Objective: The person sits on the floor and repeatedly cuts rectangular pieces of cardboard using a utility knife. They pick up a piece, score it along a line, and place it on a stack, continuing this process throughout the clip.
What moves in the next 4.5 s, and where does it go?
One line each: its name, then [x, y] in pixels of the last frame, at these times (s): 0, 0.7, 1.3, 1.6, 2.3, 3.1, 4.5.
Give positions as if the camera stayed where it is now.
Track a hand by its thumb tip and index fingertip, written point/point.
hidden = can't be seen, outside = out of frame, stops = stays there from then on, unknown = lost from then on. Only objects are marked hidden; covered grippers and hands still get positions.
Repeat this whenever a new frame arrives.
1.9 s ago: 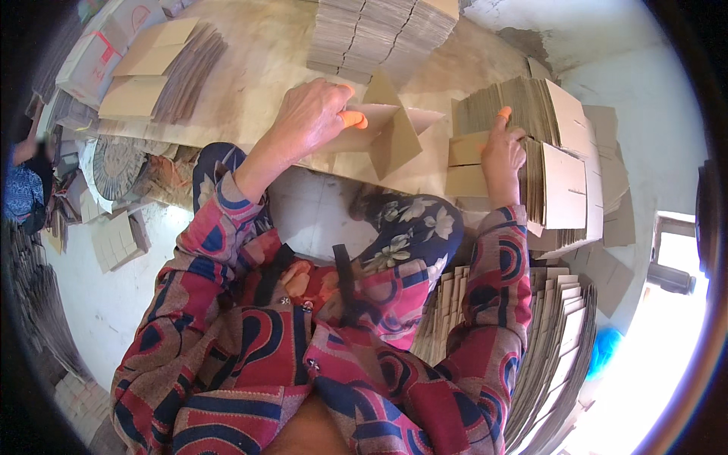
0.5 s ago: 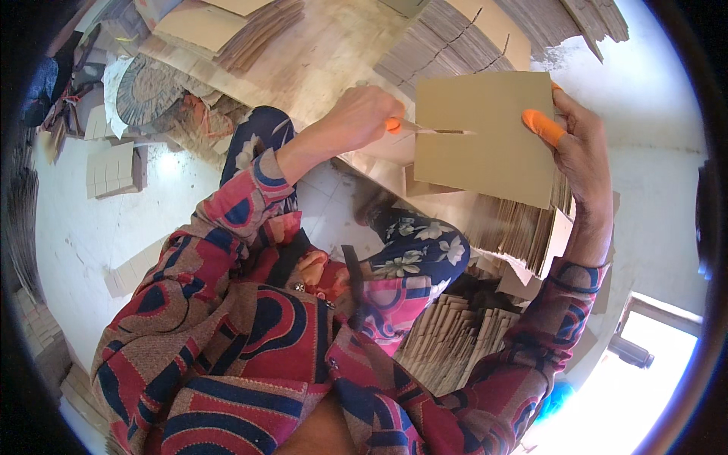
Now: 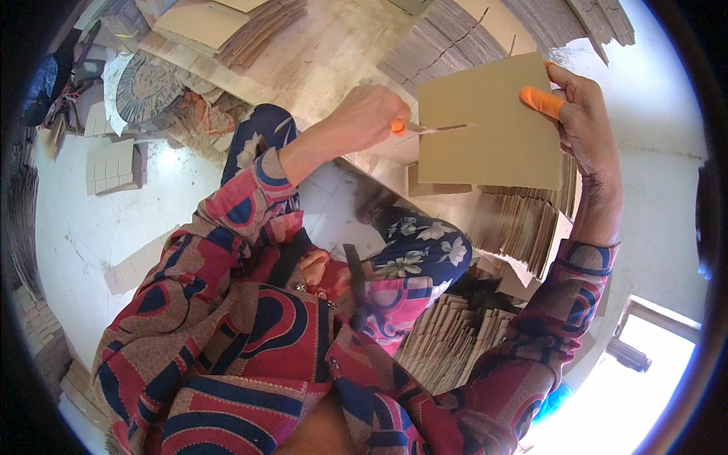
cross-slotted cardboard divider: [400, 151] [411, 150] [438, 155] [434, 164] [419, 170] outside outside
single-slot cardboard piece: [489, 125] [435, 145] [418, 150] [417, 165] [418, 172] outside hidden
left hand: [397, 123]/[394, 123] [410, 132]/[407, 131] [403, 138]/[404, 128] [417, 147]/[429, 131] [417, 152]/[415, 146] [237, 26]/[240, 4] [322, 148]/[313, 142]
right hand: [530, 94]/[523, 82] [447, 124]/[455, 102] [413, 171]/[460, 136] [439, 178]/[480, 155] [458, 182]/[453, 161] [395, 225]/[405, 217] [548, 246]/[550, 262]

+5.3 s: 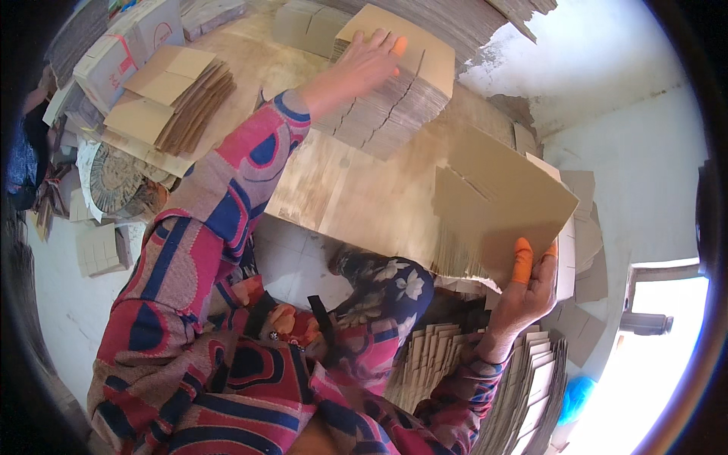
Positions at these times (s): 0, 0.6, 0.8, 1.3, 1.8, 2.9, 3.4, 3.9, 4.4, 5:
single-slot cardboard piece: [504, 205] [515, 197] [534, 205] [512, 201] [447, 188] [382, 207] [388, 214] [382, 216] [374, 243] [375, 250]
long two-slot cardboard strip: [400, 45] [414, 51] [398, 64] [360, 209] [352, 205] [363, 210] [370, 217] [355, 218] [336, 214] [330, 217]
single-slot cardboard piece: hidden hidden hidden hidden hidden [535, 254] [535, 254] [553, 248] [426, 190] [393, 191]
left hand: [394, 68]/[397, 51] [403, 55]/[403, 48] [403, 84]/[411, 74] [360, 195]/[354, 191] [353, 188]/[354, 186] [371, 199]/[371, 195] [372, 205]/[359, 195] [333, 202]/[324, 173] [331, 198]/[328, 189] [320, 194]/[327, 191]
right hand: [528, 243]/[548, 230] [532, 245]/[554, 237] [555, 262]/[582, 255] [559, 228]/[586, 206] [496, 187]/[518, 159] [393, 225]/[410, 179] [495, 251]/[534, 247] [552, 259]/[566, 250] [490, 208]/[517, 172] [440, 193]/[462, 156]

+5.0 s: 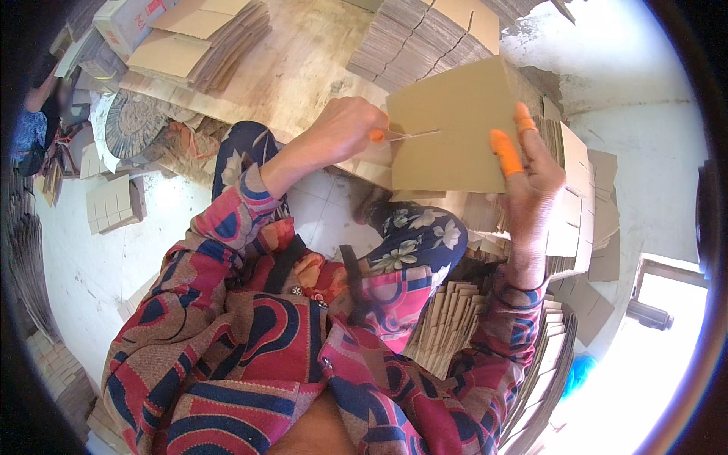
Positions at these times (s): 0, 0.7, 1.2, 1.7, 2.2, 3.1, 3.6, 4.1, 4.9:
single-slot cardboard piece: [419, 193] [451, 155] [429, 156] [398, 151] [390, 146] [203, 21] hidden hidden hidden
long two-slot cardboard strip: [381, 154] [421, 152] [416, 153] [384, 145] [362, 144] [203, 20] stops
single-slot cardboard piece: [453, 131] [391, 149] [402, 156] [390, 150] [380, 145] [203, 21] hidden hidden hidden
single-slot cardboard piece: [564, 224] [564, 224] [564, 224] [564, 224] [564, 224] [564, 224] [564, 224] [565, 219] [566, 171]
left hand: [366, 133]/[372, 131] [375, 138]/[375, 134] [400, 149]/[429, 125] [404, 148]/[413, 132] [388, 154]/[383, 145] [213, 38]/[199, 43] [271, 67]/[252, 61] [313, 76]/[298, 64] [439, 31]/[451, 4]
right hand: [497, 138]/[518, 108] [399, 179]/[422, 133] [426, 172]/[444, 152] [433, 169]/[433, 148] [440, 180]/[455, 158] [502, 239]/[514, 230] [534, 218]/[552, 234] [546, 230]/[546, 238] [582, 224]/[599, 215]

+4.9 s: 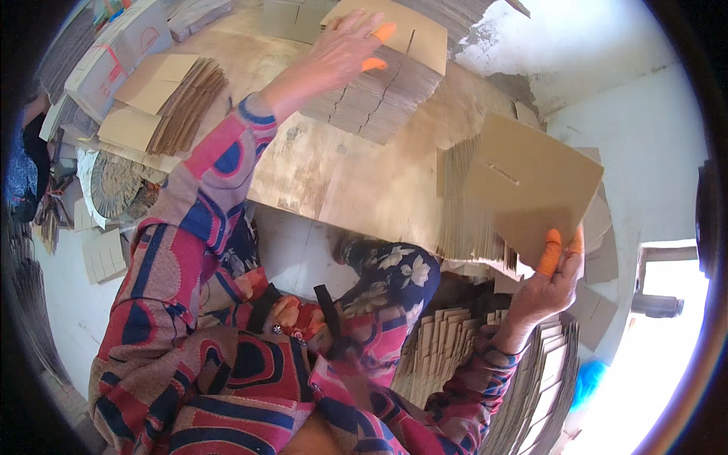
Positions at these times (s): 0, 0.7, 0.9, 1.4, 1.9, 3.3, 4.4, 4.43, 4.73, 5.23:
single-slot cardboard piece: [531, 188] [506, 177] [525, 181] [502, 193] [535, 197] [453, 163] [376, 178] [378, 178] [379, 183] [380, 186]
long two-slot cardboard strip: [392, 28] [392, 32] [431, 4] [385, 40] outside [348, 185] [359, 179] [360, 177] [359, 179] [353, 178]
single-slot cardboard piece: hidden hidden hidden hidden hidden hidden [539, 235] [539, 235] [539, 235] [566, 220]
left hand: [382, 61]/[389, 28] [387, 40]/[378, 33] [416, 8]/[414, 4] [388, 62]/[382, 54] [405, 17]/[407, 9] [360, 169]/[354, 164] [360, 163]/[348, 160] [359, 164]/[346, 160] [361, 167]/[344, 160] [350, 169]/[346, 148]
right hand: [558, 242]/[577, 227] [531, 223]/[548, 212] [544, 234]/[562, 223] [527, 242]/[543, 229] [547, 250]/[570, 241] [506, 175]/[521, 155] [395, 194]/[416, 169] [404, 194]/[428, 169] [507, 237]/[538, 234] [566, 252]/[587, 229]

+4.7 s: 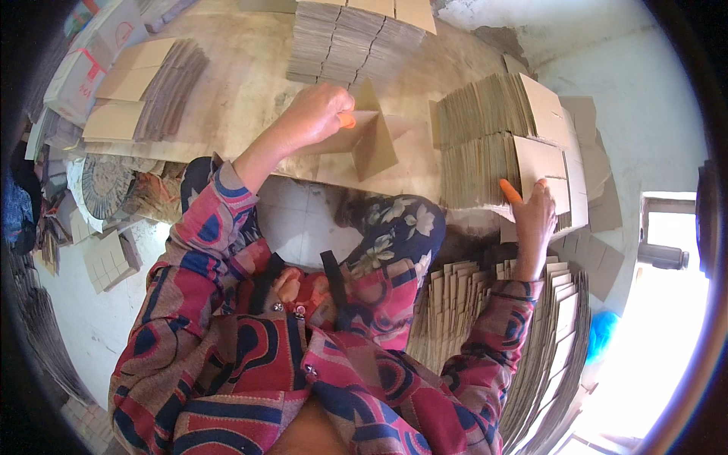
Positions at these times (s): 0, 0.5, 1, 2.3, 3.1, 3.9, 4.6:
single-slot cardboard piece: [372, 134] [373, 136] [365, 162] [368, 166] [369, 128] [325, 148] [145, 65]
long two-slot cardboard strip: [350, 134] [344, 133] [322, 136] [315, 137] [341, 122] [312, 147] [146, 65]
single-slot cardboard piece: [541, 173] [567, 157] [416, 88] [381, 91] [336, 143] [325, 147] [147, 64]
left hand: [351, 121]/[333, 116] [341, 124]/[334, 104] [313, 124]/[306, 116] [309, 119]/[310, 117] [321, 125]/[330, 93] [301, 151]/[294, 144] [152, 88]/[143, 88]
right hand: [508, 182]/[539, 179] [571, 191]/[589, 166] [485, 92]/[500, 56] [425, 73]/[438, 39] [365, 128]/[402, 108] [362, 153]/[365, 129] [510, 159]/[528, 145]

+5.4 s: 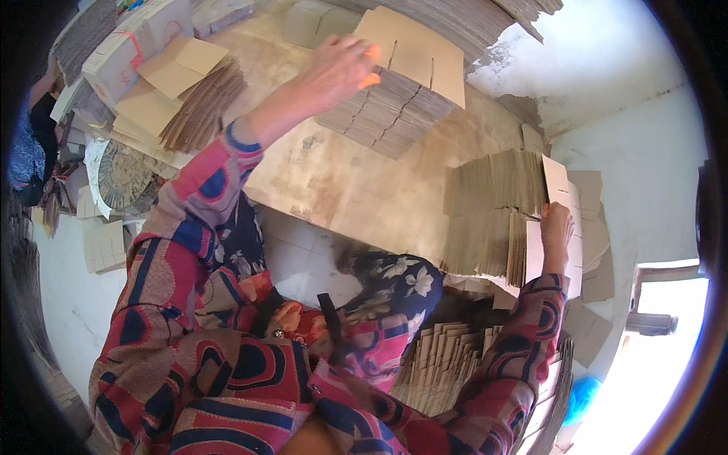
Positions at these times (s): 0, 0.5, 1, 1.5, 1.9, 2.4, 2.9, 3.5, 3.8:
single-slot cardboard piece: [556, 184] [552, 188] [589, 171] [472, 180] [416, 187] [388, 200] [392, 206] [387, 209] [380, 225]
long two-slot cardboard strip: [412, 51] [414, 40] [398, 185] [374, 204] [371, 200] [376, 201] [372, 206] [362, 206] [353, 201]
single-slot cardboard piece: hidden hidden hidden hidden [549, 198] [549, 198] [550, 183] [572, 150] [445, 170]
left hand: [376, 78]/[372, 56] [404, 52]/[405, 45] [360, 181]/[361, 171] [370, 190]/[365, 186] [374, 190]/[369, 186] [374, 190]/[371, 183] [363, 188]/[358, 187] [356, 200]/[354, 166] [335, 190]/[332, 179]
right hand: [545, 205]/[550, 212] [563, 215]/[569, 214] [601, 229]/[633, 209] [520, 219]/[540, 167] [448, 206]/[462, 160] [404, 228]/[408, 193] [530, 188]/[550, 194] [585, 175]/[598, 165] [512, 161]/[533, 117]

